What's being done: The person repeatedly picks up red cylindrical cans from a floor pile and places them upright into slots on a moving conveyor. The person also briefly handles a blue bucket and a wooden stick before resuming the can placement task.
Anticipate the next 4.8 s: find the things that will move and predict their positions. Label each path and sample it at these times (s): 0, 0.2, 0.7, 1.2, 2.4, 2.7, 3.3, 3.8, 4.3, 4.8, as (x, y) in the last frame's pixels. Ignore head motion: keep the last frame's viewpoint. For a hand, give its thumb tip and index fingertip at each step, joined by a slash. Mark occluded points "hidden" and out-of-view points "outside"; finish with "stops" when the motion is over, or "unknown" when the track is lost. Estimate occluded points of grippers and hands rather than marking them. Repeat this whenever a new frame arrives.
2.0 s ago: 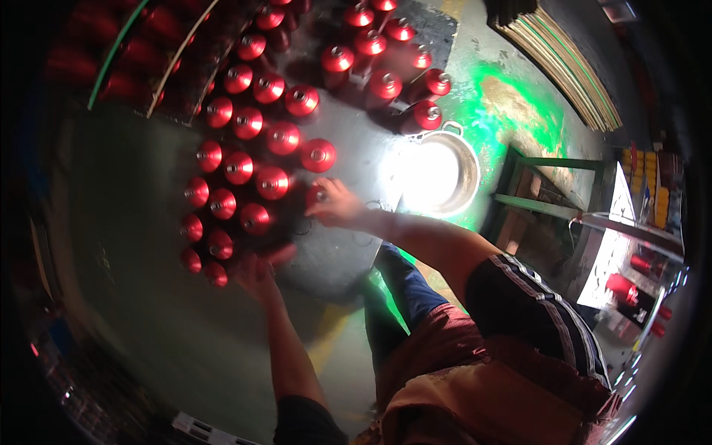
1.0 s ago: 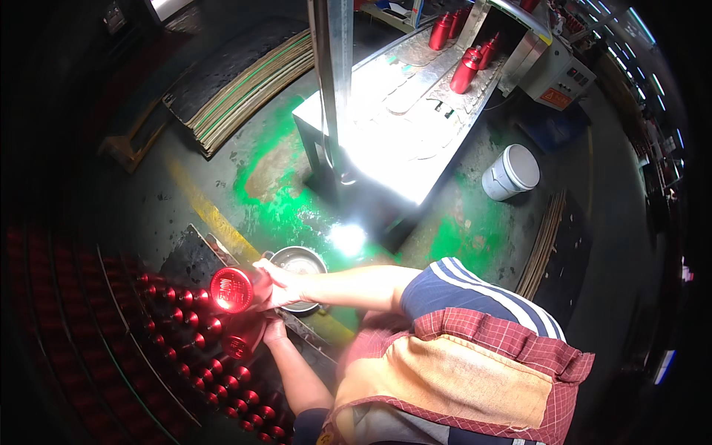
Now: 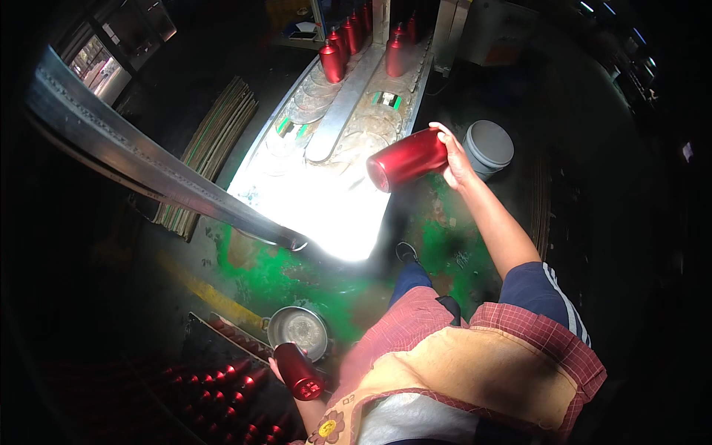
red metal bottle: (407, 159) (403, 83) (386, 66) (395, 50) hidden hidden hidden hidden hidden hidden
red metal bottle: (297, 370) (323, 308) (329, 193) (336, 189) hidden hidden hidden hidden (398, 50) (398, 50)
red metal bottle: (284, 428) (284, 428) (284, 428) (284, 428) (284, 428) (284, 425) (278, 419) (251, 416) (230, 394) (296, 351)
red metal bottle: outside outside outside outside outside outside (316, 443) (277, 439) (238, 426) (256, 408)
left hand: (268, 356)/(282, 347) (280, 300)/(294, 288) (312, 173)/(299, 164) (358, 171)/(354, 154) outside (335, 438)/(327, 444) (326, 441)/(320, 444) (262, 426)/(259, 415) (245, 408)/(244, 394) (248, 389)/(250, 372)
right hand: (438, 133)/(428, 126) (407, 77)/(404, 63) (380, 77)/(372, 62) (408, 93)/(402, 80) (320, 426)/(310, 430) (302, 417)/(292, 423) (287, 412)/(279, 414) (260, 393)/(261, 402) (236, 375)/(232, 391) (308, 332)/(286, 338)

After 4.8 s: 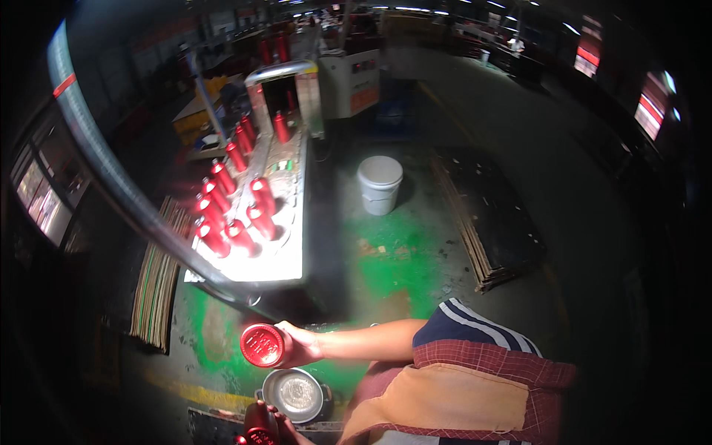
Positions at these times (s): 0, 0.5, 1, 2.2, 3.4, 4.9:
red metal bottle: (270, 345) (371, 221) (402, 190) (277, 102) hidden hidden
red metal bottle: (260, 425) (283, 324) (321, 233) (232, 128) hidden hidden
left hand: (248, 410)/(246, 395) (278, 308)/(283, 295) (317, 206)/(322, 204) (224, 128)/(218, 124) (291, 185)/(290, 186) outside
right hand: (274, 325)/(262, 344) (365, 224)/(355, 225) (417, 195)/(401, 200) (287, 123)/(282, 116) (295, 173)/(287, 173) outside

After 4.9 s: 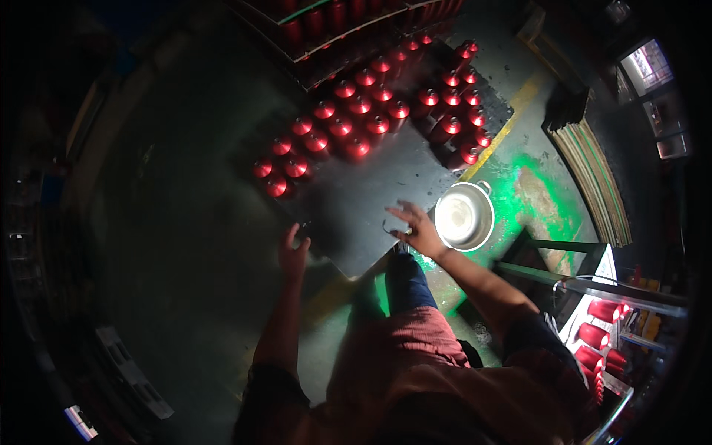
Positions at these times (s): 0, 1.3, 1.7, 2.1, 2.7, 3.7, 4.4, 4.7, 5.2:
red metal bottle: (357, 147) (498, 234) (515, 220) (515, 208) (464, 150) hidden hidden hidden (580, 402)
red metal bottle: (277, 186) (440, 215) (474, 203) (475, 198) (420, 128) (435, 131) (452, 253) (491, 295) (580, 370)
red metal bottle: (467, 155) (467, 155) (467, 155) (467, 155) (467, 155) (457, 142) (535, 220) (586, 299) (576, 376)
red metal bottle: (447, 127) (447, 127) (447, 127) (447, 127) (447, 127) (437, 116) (458, 228) (515, 264) (584, 356)
left hand: (309, 239)/(297, 223) (430, 190)/(436, 196) (459, 188)/(468, 199) (463, 189)/(468, 200) (412, 148)/(418, 136) (436, 125)/(434, 116) (438, 230)/(437, 227) (483, 252)/(484, 245) (573, 347)/(579, 342)
right hand: (393, 236)/(389, 210) (489, 226)/(483, 215) (496, 219)/(490, 214) (503, 220)/(493, 212) (441, 180)/(439, 165) (450, 152)/(456, 143) (525, 232)/(527, 223) (570, 302)/(576, 293) (571, 380)/(574, 376)

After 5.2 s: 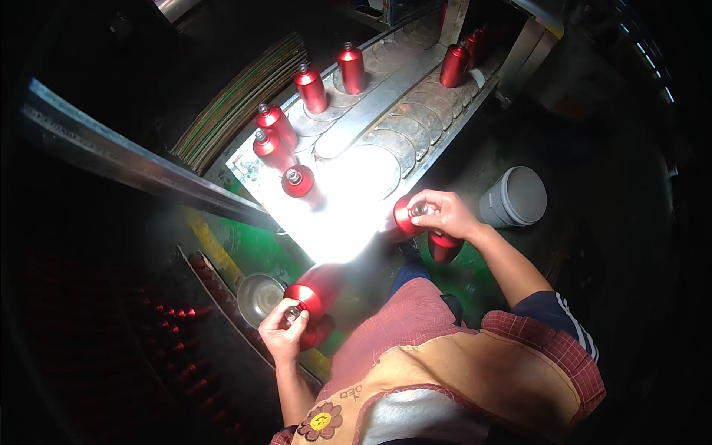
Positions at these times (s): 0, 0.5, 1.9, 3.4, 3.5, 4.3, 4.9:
red metal bottle: (444, 243) (457, 99) hidden hidden hidden hidden hidden
red metal bottle: (316, 332) (418, 130) (437, 78) hidden hidden hidden hidden
red metal bottle: (405, 217) (430, 80) hidden hidden hidden hidden hidden
red metal bottle: (313, 293) (409, 105) (454, 56) hidden hidden hidden hidden
red metal bottle: hidden hidden hidden (199, 309) (201, 308) (211, 308) (245, 340)
red metal bottle: (185, 311) (185, 311) (185, 311) (185, 311) (185, 311) (189, 309) (219, 344)
red metal bottle: (183, 343) (183, 343) (183, 343) (183, 343) (183, 343) (197, 337) (247, 406)
red metal bottle: (177, 327) (177, 327) (177, 327) (177, 327) (177, 327) (182, 328) (238, 388)
left hand: (304, 311)/(295, 302) (414, 106)/(406, 102) (366, 169)/(349, 162) (206, 364)/(208, 362) (200, 359)/(202, 357) (189, 326)/(187, 326) (242, 394)/(243, 392)
right hand: (413, 223)/(411, 210) (427, 80)/(421, 77) (390, 143)/(387, 135) (199, 321)/(192, 316) (197, 319)/(190, 314) (193, 312)/(191, 306) (226, 345)/(219, 341)

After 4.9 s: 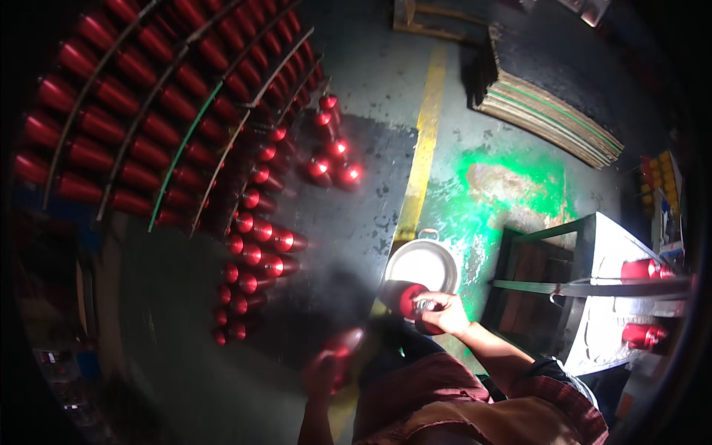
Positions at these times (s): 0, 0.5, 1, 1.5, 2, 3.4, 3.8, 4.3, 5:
red metal bottle: (429, 322) (522, 379) (579, 408) (627, 339) (642, 319) hidden hidden hidden hidden
red metal bottle: (408, 299) (526, 410) (603, 388) (641, 324) (655, 314) hidden hidden hidden hidden
red metal bottle: (332, 378) (385, 432) (556, 417) (616, 350) (638, 324) hidden hidden hidden hidden
red metal bottle: (342, 347) (421, 414) (585, 394) (627, 327) (645, 320) hidden hidden hidden hidden
red metal bottle: (274, 265) (274, 265) (274, 265) (274, 265) (274, 265) (274, 265) (274, 265) (274, 265) (323, 289)
red metal bottle: (237, 330) (237, 330) (237, 330) (237, 330) (237, 330) (237, 330) (237, 330) (245, 330) (277, 343)
left hand: (335, 356)/(336, 354) (382, 412)/(385, 407) (566, 398)/(573, 388) (635, 331)/(635, 325) (639, 317)/(641, 311) (369, 410)/(384, 405) (319, 404)/(318, 397) (263, 333)/(244, 328) (263, 346)/(254, 336)
right hand: (422, 313)/(417, 300) (516, 415)/(521, 399) (601, 393)/(604, 385) (640, 325)/(641, 316) (654, 299)/(656, 294) (396, 411)/(383, 410) (362, 349)/(345, 340) (298, 293)/(279, 277) (332, 296)/(320, 282)

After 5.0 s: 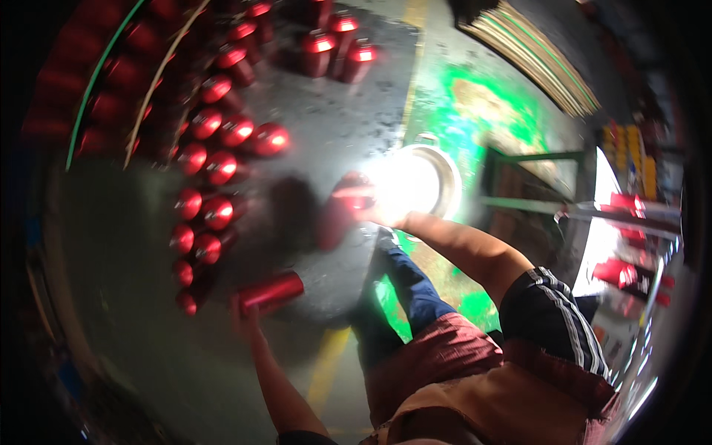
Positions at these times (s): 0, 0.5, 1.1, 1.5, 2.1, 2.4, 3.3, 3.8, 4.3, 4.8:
red metal bottle: (345, 207) (454, 233) (500, 235) (446, 182) (376, 174) (376, 174) (376, 174) (376, 174) hidden hidden
red metal bottle: (269, 294) (391, 229) (437, 226) (375, 218) (334, 222) (334, 222) (334, 222) hidden hidden hidden
red metal bottle: (268, 140) (268, 140) (268, 140) (268, 140) (268, 140) (271, 144) (499, 209) (514, 200) (535, 216) (563, 199)
red metal bottle: (218, 211) (218, 211) (218, 211) (218, 211) (218, 211) (223, 215) (408, 268) (378, 182) (417, 171) (465, 180)
left hand: (252, 302)/(236, 292) (383, 191)/(399, 197) (442, 198)/(449, 203) (370, 212)/(359, 195) (315, 234)/(301, 222) (246, 209)/(227, 199) (370, 232)/(381, 223) (394, 165)/(394, 169) (445, 141)/(443, 140) (484, 158)/(475, 157)
right hand: (354, 216)/(337, 197) (460, 204)/(444, 198) (496, 203)/(479, 204) (457, 185)/(446, 167) (370, 187)/(351, 172) (283, 167)/(259, 153) (502, 195)/(475, 179) (529, 186)/(508, 179) (566, 189)/(558, 178) (588, 185)/(582, 172)

